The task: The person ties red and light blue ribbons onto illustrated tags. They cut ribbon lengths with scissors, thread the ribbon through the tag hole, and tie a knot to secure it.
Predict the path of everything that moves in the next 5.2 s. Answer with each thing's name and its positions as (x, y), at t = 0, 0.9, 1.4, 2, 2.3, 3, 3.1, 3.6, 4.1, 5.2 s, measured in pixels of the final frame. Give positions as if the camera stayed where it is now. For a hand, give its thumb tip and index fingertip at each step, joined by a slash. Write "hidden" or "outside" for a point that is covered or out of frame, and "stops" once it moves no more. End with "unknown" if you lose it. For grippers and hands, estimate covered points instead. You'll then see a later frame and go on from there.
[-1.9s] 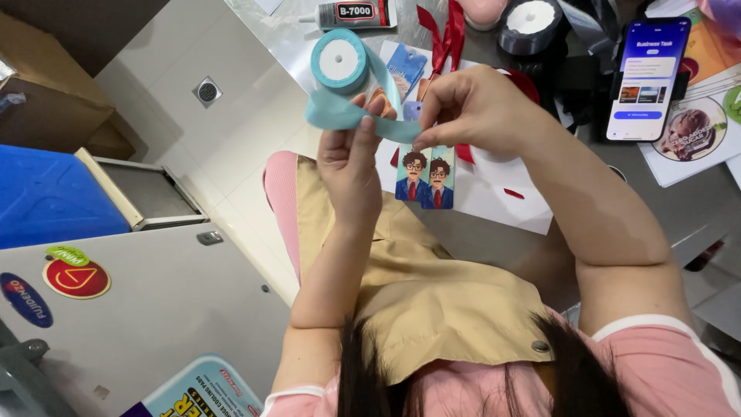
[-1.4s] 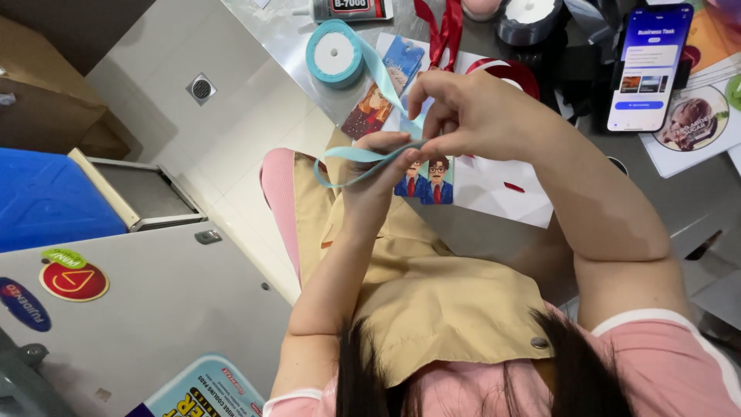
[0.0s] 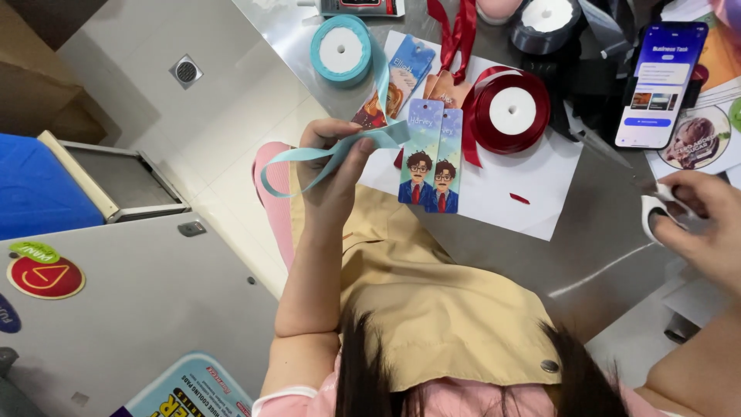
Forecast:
light blue ribbon piece: (324, 156) (358, 163) (357, 162) (357, 163) (355, 162) (356, 163) (357, 163) (339, 154) (455, 177) (506, 175)
white-handled scissors: (658, 212) (471, 185) (472, 179) (472, 180) (470, 179) (470, 179) (476, 178) (577, 191) (597, 183) (597, 183)
left hand: (366, 141)/(354, 134) (409, 148)/(395, 136) (416, 146)/(400, 134) (411, 147)/(394, 135) (408, 148)/(393, 137) (408, 148)/(391, 138) (410, 148)/(393, 137) (386, 143)/(371, 127) (441, 119)/(456, 114) (483, 182)/(494, 160)
right hand: (648, 217)/(651, 186) (493, 230)/(448, 188) (489, 229)/(458, 178) (483, 224)/(462, 191) (479, 222)/(463, 192) (476, 219)/(462, 192) (481, 218)/(467, 189) (603, 210)/(583, 183) (524, 209)/(522, 177) (532, 167)/(528, 166)

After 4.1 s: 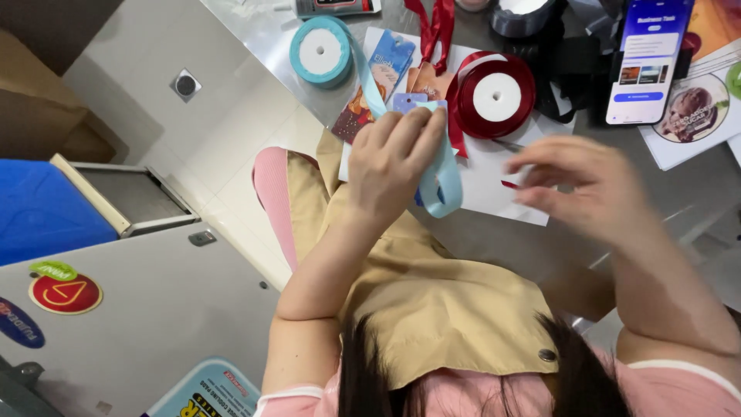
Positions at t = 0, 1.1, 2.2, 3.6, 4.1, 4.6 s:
light blue ribbon piece: (441, 174) (495, 168) (457, 148) (475, 164) (459, 173) (470, 147)
left hand: (422, 118)/(437, 112) (471, 177)/(481, 154) (446, 151)/(444, 167) (431, 159)/(407, 107) (426, 170)/(424, 152) (468, 183)/(461, 141)
right hand: (517, 201)/(512, 168) (521, 158)/(516, 157) (462, 158)/(472, 152) (487, 187)/(480, 112) (489, 174)/(478, 169) (471, 173)/(473, 158)

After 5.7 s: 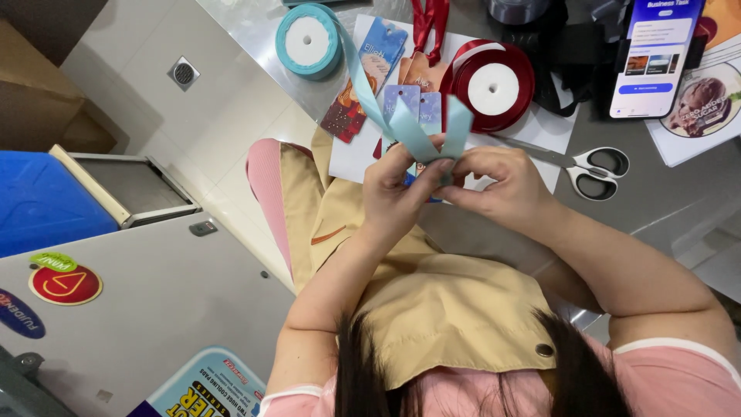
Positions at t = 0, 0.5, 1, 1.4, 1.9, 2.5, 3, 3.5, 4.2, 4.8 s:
light blue ribbon piece: (438, 144) (456, 130) (482, 122) (506, 110) (524, 118) (543, 140) (528, 124) (537, 137) (522, 180) (501, 196)
tag with man in blue suit: (398, 116) (398, 116) (402, 141) (400, 140) (425, 149) (460, 185) (452, 182) (463, 179) (454, 184) (448, 193)
left hand: (447, 164)/(441, 141) (458, 152)/(453, 135) (408, 121)/(398, 76) (408, 130)/(400, 70) (434, 119)/(434, 72) (473, 151)/(472, 123) (471, 143)/(470, 125) (462, 140)/(462, 111) (461, 143)/(458, 112) (454, 152)/(446, 125)
right hand: (439, 186)/(448, 184) (441, 176)/(449, 174) (471, 142)/(486, 137) (469, 142)/(476, 130) (480, 143)/(490, 128) (483, 140)/(499, 145) (480, 135)/(485, 118) (481, 136)/(477, 133) (471, 151)/(468, 149) (461, 154)/(459, 153)

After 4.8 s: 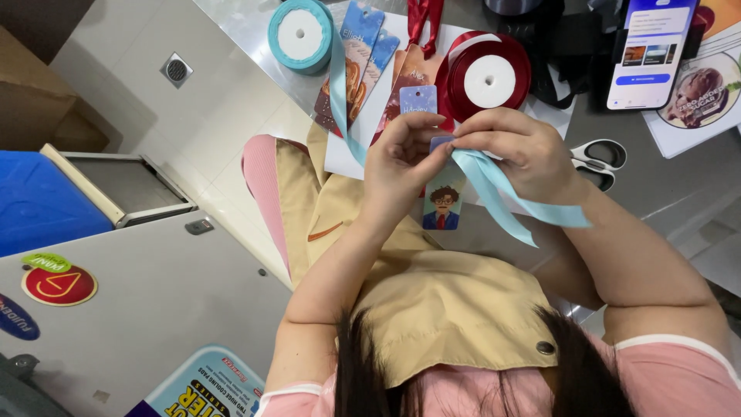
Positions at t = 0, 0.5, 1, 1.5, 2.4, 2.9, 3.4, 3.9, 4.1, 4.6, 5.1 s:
light blue ribbon piece: (498, 188) (483, 187) (500, 198) (512, 210) (502, 196) (496, 191) (500, 194) (489, 184) (481, 133) (476, 123) (475, 133)
tag with man in blue suit: (445, 185) (452, 187) (447, 189) (455, 201) (450, 186) (457, 193) (455, 197) (455, 204) stops
left hand: (450, 144)/(441, 116) (439, 146)/(443, 115) (447, 153)/(439, 123) (445, 162)/(452, 150) (452, 152)/(448, 139) (428, 149)/(439, 128) (450, 164)/(435, 144) (452, 165)/(436, 151) (452, 168)/(445, 155) (443, 165)/(449, 152) (445, 159)/(458, 146)
right hand: (457, 146)/(455, 144) (456, 148)/(459, 142) (460, 158)/(459, 154) (464, 168)/(469, 169) (457, 157)/(459, 151) (463, 158)/(464, 151) (459, 171)/(463, 161) (462, 160)/(465, 154) (466, 152)/(470, 148) (463, 139)/(470, 130) (464, 139)/(470, 122)

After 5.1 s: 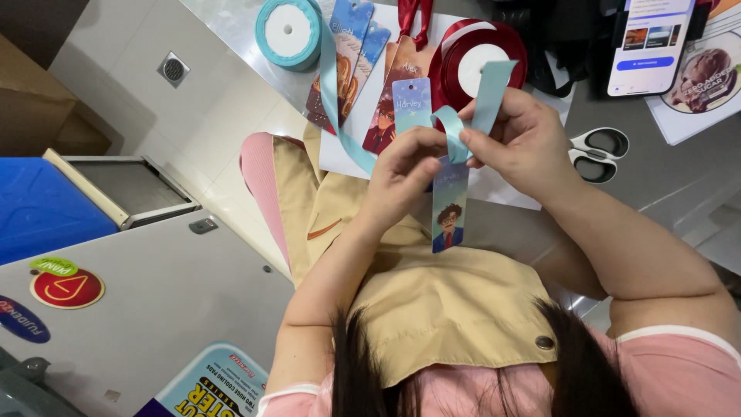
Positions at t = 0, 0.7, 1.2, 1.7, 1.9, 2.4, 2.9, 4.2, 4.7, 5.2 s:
light blue ribbon piece: (469, 127) (466, 133) (463, 118) (468, 115) (448, 137) (444, 146) (429, 167) (474, 137) (480, 127) (501, 124)
tag with man in blue suit: (449, 204) (431, 198) (429, 201) (432, 205) (420, 213) (414, 219) (419, 220) (450, 189) (456, 186) (462, 177)
left hand: (439, 155)/(452, 141) (440, 155)/(439, 147) (455, 159)/(449, 150) (443, 160)/(439, 152) (397, 178)/(421, 174) (414, 200)/(422, 186) (414, 192)/(422, 187) (437, 154)/(420, 102) (449, 150)/(408, 97) (458, 164)/(431, 87)
right hand: (459, 134)/(464, 115) (454, 145)/(456, 139) (458, 136)/(469, 134) (446, 150)/(448, 137) (429, 171)/(435, 163) (421, 182)/(434, 177) (423, 185)/(424, 174) (473, 174)/(474, 169) (477, 157)/(473, 154) (482, 152)/(482, 149)

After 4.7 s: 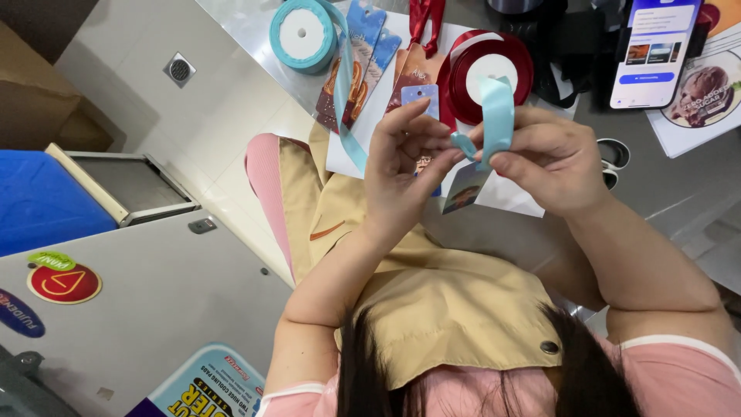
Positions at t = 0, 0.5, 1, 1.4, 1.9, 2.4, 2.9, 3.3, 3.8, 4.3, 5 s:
light blue ribbon piece: (491, 130) (511, 127) (507, 153) (515, 154) (511, 152) (484, 166) (490, 168) (490, 167) (496, 174) (492, 182) (500, 182)
tag with man in blue suit: (465, 188) (472, 178) (464, 190) (468, 180) (468, 181) (472, 186) (472, 161) (483, 154) (486, 158) (495, 164) (503, 160)
left hand: (459, 152)/(421, 98) (468, 166)/(443, 90) (454, 170)/(472, 121) (457, 180)/(453, 113) (463, 178)/(463, 104) (455, 171)/(458, 112) (458, 162)/(449, 110) (456, 161)/(459, 107) (465, 164)/(466, 109) (478, 175)/(480, 142) (493, 192)/(494, 154)
right hand: (487, 159)/(483, 156) (492, 154)/(493, 151) (479, 187)/(481, 181) (487, 183)/(486, 182) (491, 180)/(487, 176) (515, 168)/(514, 176) (515, 178)/(517, 184) (522, 164)/(521, 165) (529, 161)/(532, 174) (511, 173)/(514, 175) (513, 184)/(529, 186)

